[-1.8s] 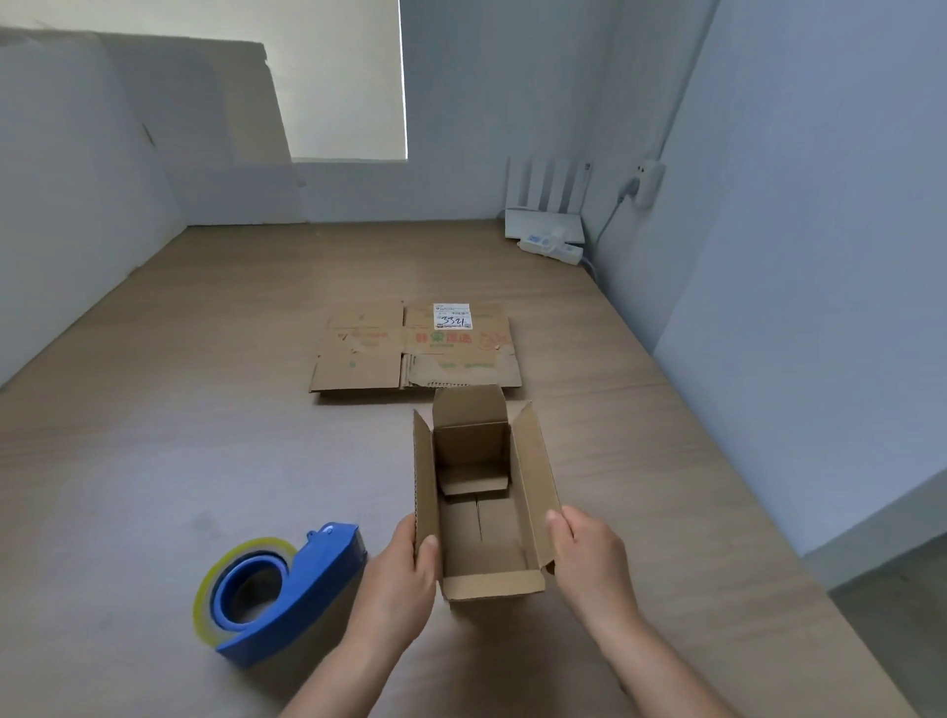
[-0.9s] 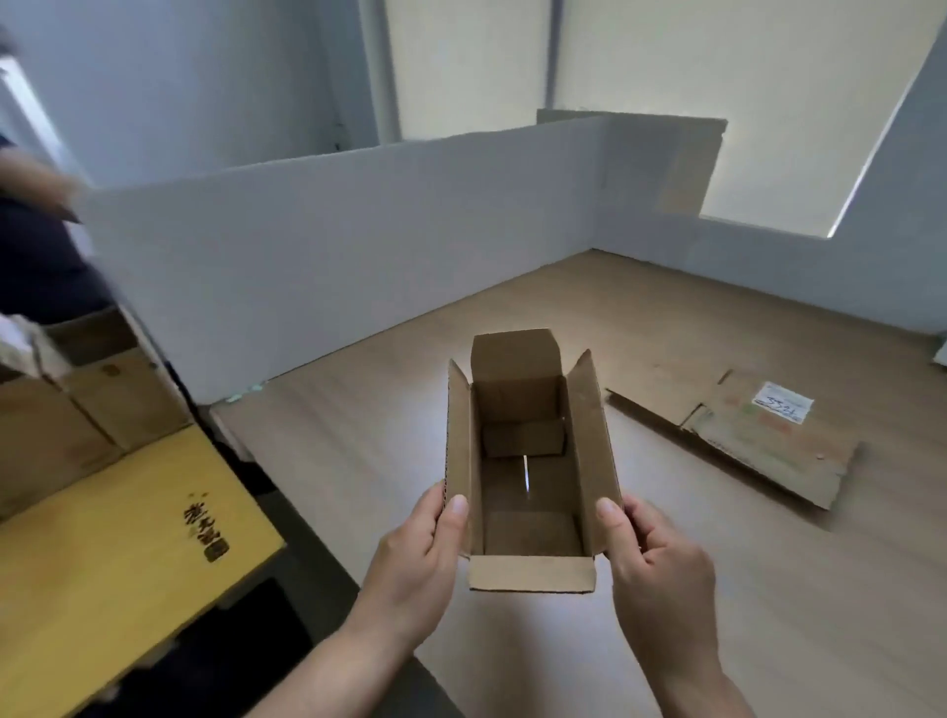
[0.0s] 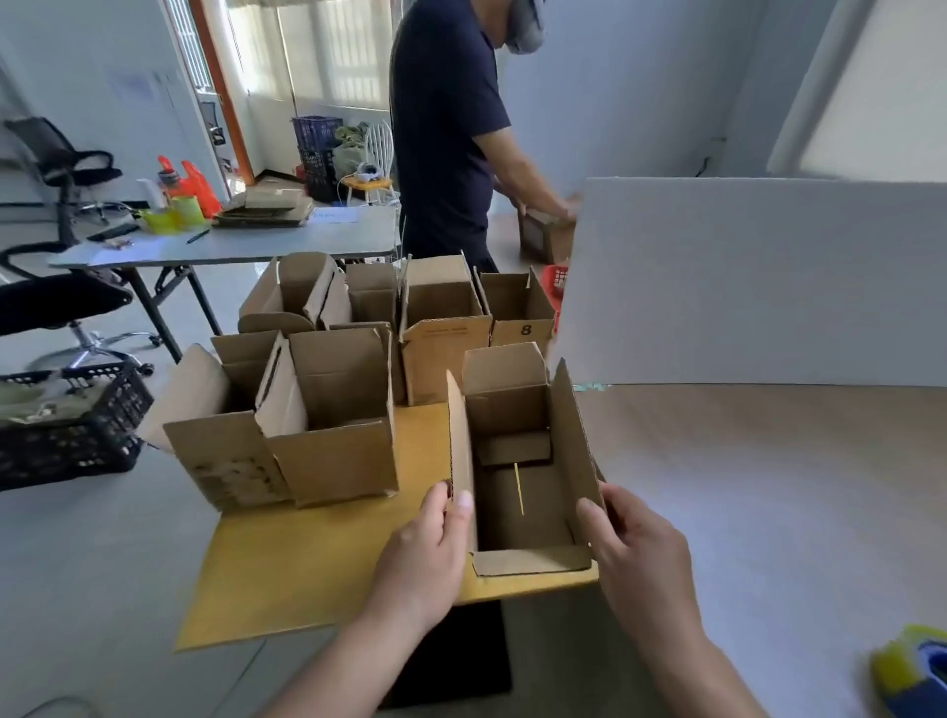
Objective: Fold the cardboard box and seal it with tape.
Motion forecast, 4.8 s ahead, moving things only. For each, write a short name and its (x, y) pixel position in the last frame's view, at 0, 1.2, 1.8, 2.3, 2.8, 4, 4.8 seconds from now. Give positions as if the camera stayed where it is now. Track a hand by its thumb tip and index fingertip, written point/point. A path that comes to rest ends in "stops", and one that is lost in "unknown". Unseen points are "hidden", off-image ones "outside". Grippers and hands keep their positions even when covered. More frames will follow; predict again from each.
small plain cardboard box: (519, 466) (424, 406) (423, 394) (423, 394) hidden hidden hidden
left hand: (461, 486)/(454, 473) (392, 391)/(375, 374) (460, 404)/(457, 378) (654, 529)/(647, 499) outside outside outside
right hand: (584, 505)/(578, 511) (444, 416)/(454, 410) (494, 412)/(509, 392) (745, 576)/(752, 568) outside outside outside

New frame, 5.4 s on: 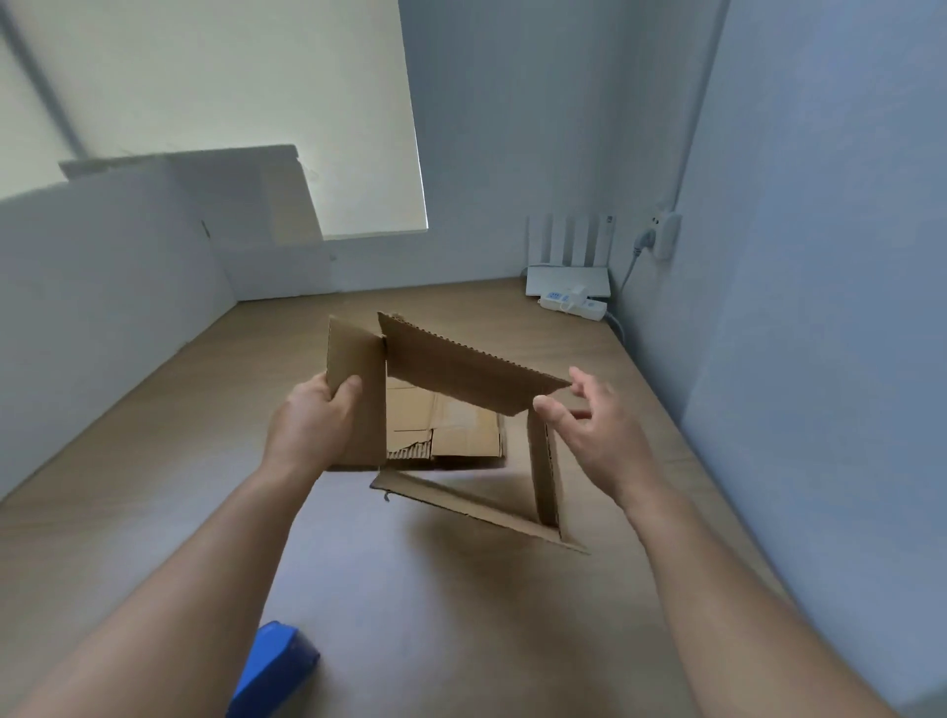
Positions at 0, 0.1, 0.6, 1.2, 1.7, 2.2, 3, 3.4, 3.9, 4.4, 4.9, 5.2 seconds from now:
cardboard box with green and red print: (451, 422) (444, 457) (430, 639) (405, 666) (436, 627) (462, 632) (451, 654) (436, 654) (436, 648) (448, 677) (464, 683) (464, 683)
blue tape dispenser: (271, 669) (271, 669) (271, 669) (271, 669) (271, 669) (271, 669) (271, 669) (271, 669) (207, 677) (394, 587) (414, 607) (416, 612)
left hand: (355, 373)/(356, 389) (332, 405)/(334, 425) (314, 560)/(320, 572) outside/(376, 658) (378, 641)/(331, 544) (404, 638)/(388, 562) (410, 655)/(403, 585) (390, 648)/(389, 593) (240, 700)/outside (396, 650)/(376, 609) (420, 649)/(409, 599) (424, 652)/(412, 604)
right hand: (531, 400)/(569, 366) (520, 470)/(548, 449) (526, 522)/(534, 543) (474, 625)/(475, 604) (495, 530)/(537, 437) (541, 583)/(537, 563) (511, 620)/(526, 575) (491, 628)/(510, 572) (494, 629)/(515, 573) (492, 629)/(511, 575) (494, 603)/(505, 545) (491, 586)/(489, 596)

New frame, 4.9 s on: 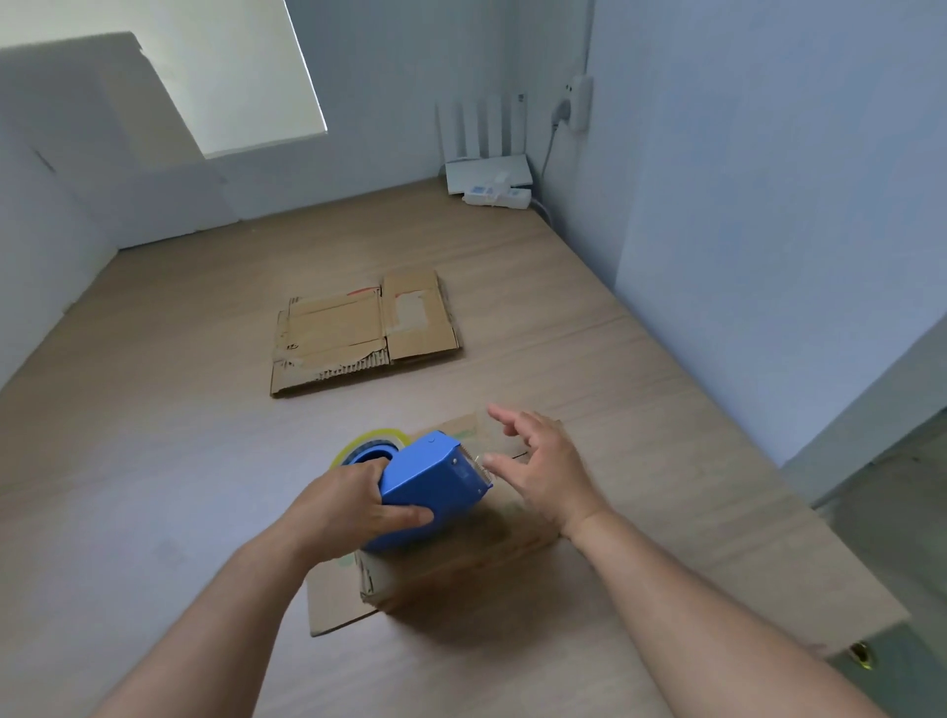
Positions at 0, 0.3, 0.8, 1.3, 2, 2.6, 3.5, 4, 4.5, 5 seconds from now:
cardboard box with green and red print: (462, 536) (462, 536) (462, 536) (462, 536) (462, 536) (496, 516) (456, 523) (452, 520) (448, 522) (433, 515)
blue tape dispenser: (411, 483) (413, 482) (419, 477) (345, 502) (398, 501) (401, 504) (241, 633) (244, 616) (241, 543) (238, 507)
left hand: (428, 505)/(406, 474) (433, 506)/(410, 477) (434, 497)/(413, 475) (384, 479)/(337, 493) (437, 480)/(388, 481) (442, 481)/(393, 483) (282, 608)/(275, 646) (298, 580)/(271, 613) (251, 532)/(219, 549) (273, 517)/(239, 524)
right hand: (485, 454)/(485, 406) (480, 442)/(480, 448) (490, 435)/(483, 436) (528, 429)/(523, 443) (562, 441)/(560, 451) (547, 433)/(563, 471) (525, 446)/(552, 476) (527, 446)/(552, 478) (526, 443)/(547, 477) (519, 452)/(528, 492)

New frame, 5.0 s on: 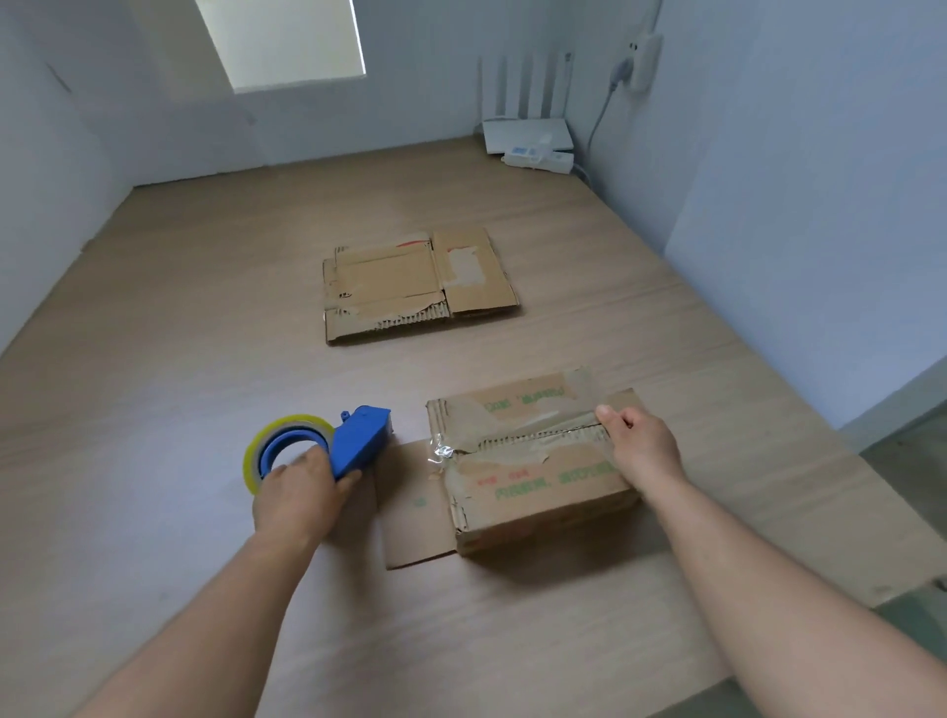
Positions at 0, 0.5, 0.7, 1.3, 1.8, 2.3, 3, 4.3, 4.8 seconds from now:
cardboard box with green and red print: (530, 459) (536, 451) (542, 446) (533, 434) (552, 449) (568, 434) (542, 424) (527, 396) (528, 401)
blue tape dispenser: (318, 449) (310, 457) (310, 473) (310, 473) (310, 473) (310, 473) (310, 473) (308, 463) (329, 484)
left hand: (353, 460)/(320, 465) (338, 465)/(296, 455) (453, 432)/(406, 399) (503, 414)/(414, 443) (498, 467)/(431, 424) (593, 501)/(480, 436) (544, 484)/(496, 421) (366, 446)/(314, 452) (372, 486)/(331, 497)
right hand: (604, 404)/(617, 442) (600, 384)/(620, 421) (594, 383)/(615, 418) (522, 408)/(585, 381) (554, 365)/(584, 379) (556, 445)/(543, 405) (559, 471)/(540, 436) (565, 450)/(549, 417) (558, 439)/(540, 405)

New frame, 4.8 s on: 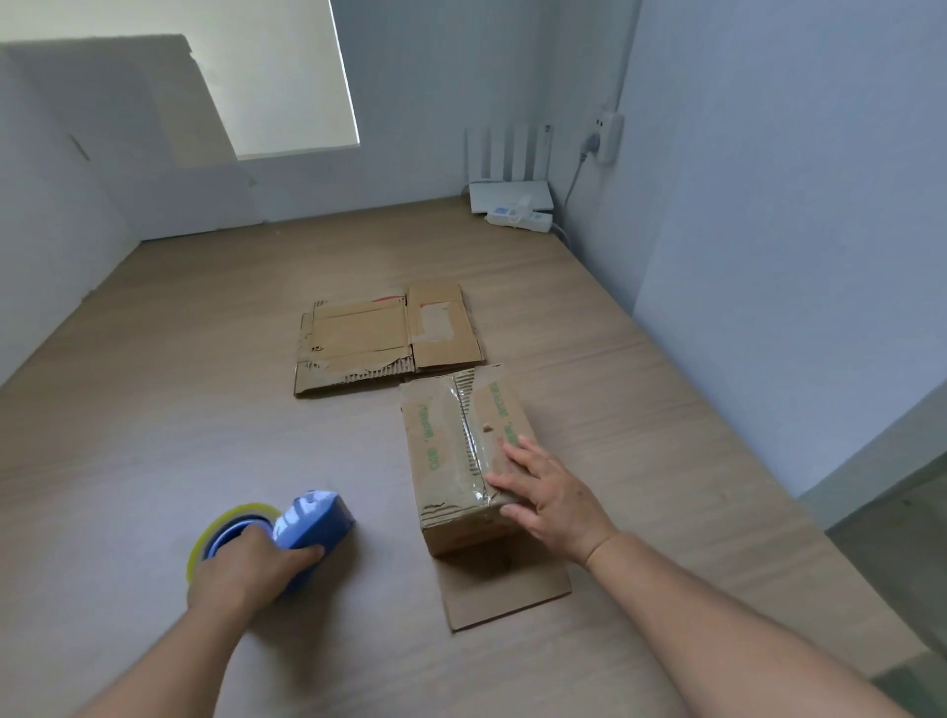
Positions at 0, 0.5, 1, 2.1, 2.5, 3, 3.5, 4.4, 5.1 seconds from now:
blue tape dispenser: (274, 540) (372, 499) (421, 496) (314, 553) (329, 545) (360, 558) (373, 572) (293, 505) (294, 548)
left hand: (315, 544)/(272, 554) (379, 521)/(365, 495) (420, 524)/(412, 488) (352, 532)/(315, 548) (372, 518)/(333, 537) (398, 527)/(362, 554) (407, 532)/(373, 568) (319, 512)/(292, 516) (445, 498)/(418, 468)
right hand: (499, 501)/(484, 466) (504, 508)/(493, 447) (479, 469)/(471, 438) (570, 468)/(574, 486) (573, 482)/(574, 496) (581, 472)/(579, 491) (559, 449)/(563, 456) (550, 455)/(558, 471) (542, 464)/(548, 483)

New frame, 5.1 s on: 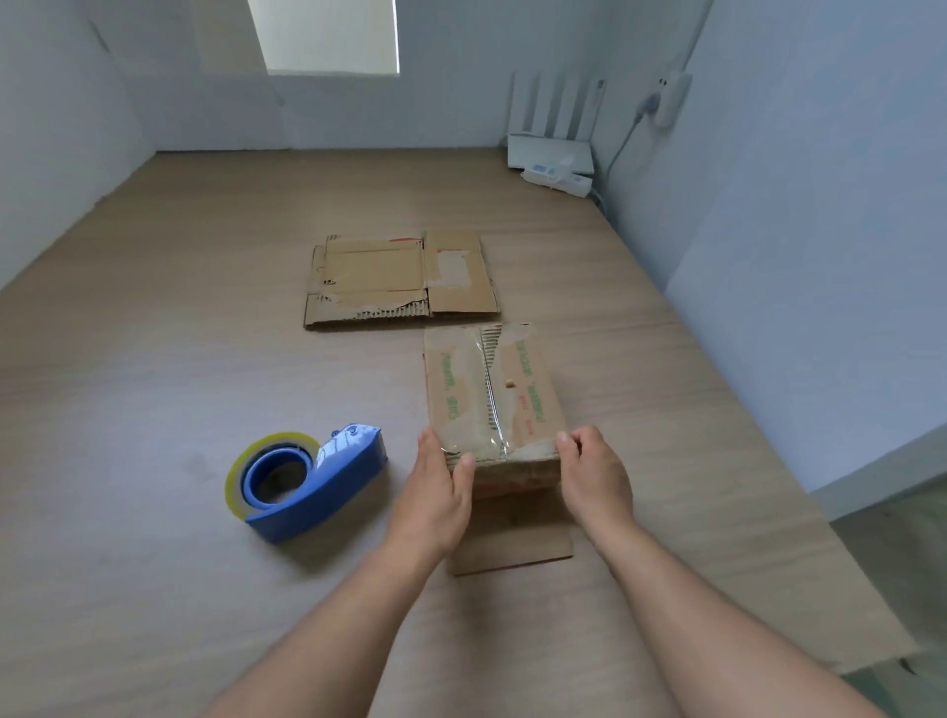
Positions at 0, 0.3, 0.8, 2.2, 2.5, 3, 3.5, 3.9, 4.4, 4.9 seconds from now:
cardboard box with green and red print: (493, 412) (495, 401) (500, 408) (501, 412) (504, 411) (557, 424) (567, 425) (559, 423) (530, 423) (524, 426)
left hand: (469, 449)/(442, 418) (470, 433)/(410, 434) (448, 435)/(415, 403) (465, 479)/(453, 417) (493, 475)/(458, 416) (526, 447)/(498, 414) (529, 450)/(452, 415) (557, 473)/(470, 409) (531, 476)/(464, 421) (369, 479)/(308, 468)
right hand: (566, 429)/(569, 449) (485, 433)/(565, 412) (555, 418)/(555, 405) (565, 461)/(545, 407) (546, 468)/(548, 407) (567, 457)/(582, 376) (622, 424)/(647, 334) (593, 394)/(603, 363) (551, 478)/(535, 428) (544, 477)/(536, 430)

